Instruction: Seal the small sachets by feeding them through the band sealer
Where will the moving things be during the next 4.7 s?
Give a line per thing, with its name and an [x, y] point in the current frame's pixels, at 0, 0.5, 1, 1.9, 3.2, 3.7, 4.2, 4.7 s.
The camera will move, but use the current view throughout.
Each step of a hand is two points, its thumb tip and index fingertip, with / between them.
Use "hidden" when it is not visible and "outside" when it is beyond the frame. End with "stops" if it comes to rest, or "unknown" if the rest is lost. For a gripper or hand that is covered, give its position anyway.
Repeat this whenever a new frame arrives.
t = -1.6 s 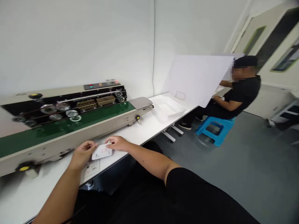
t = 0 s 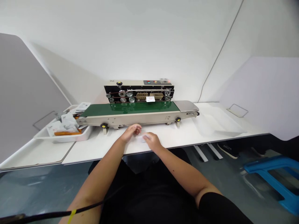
small white sachet: [141, 138] [145, 132] [147, 130] [174, 97] [145, 98] stops
left hand: [138, 126]/[142, 129] [142, 130]/[141, 128] [142, 130]/[138, 129] [144, 134]/[142, 134] [144, 132]/[142, 133] [144, 131]/[142, 133] [145, 131]/[143, 133] [100, 154]/[100, 153]
right hand: [143, 137]/[141, 137] [148, 130]/[148, 129] [147, 132]/[148, 129] [177, 94]/[178, 95] [214, 129]/[214, 126] [220, 127]/[218, 124] [221, 127]/[221, 125] [198, 146]/[200, 136]

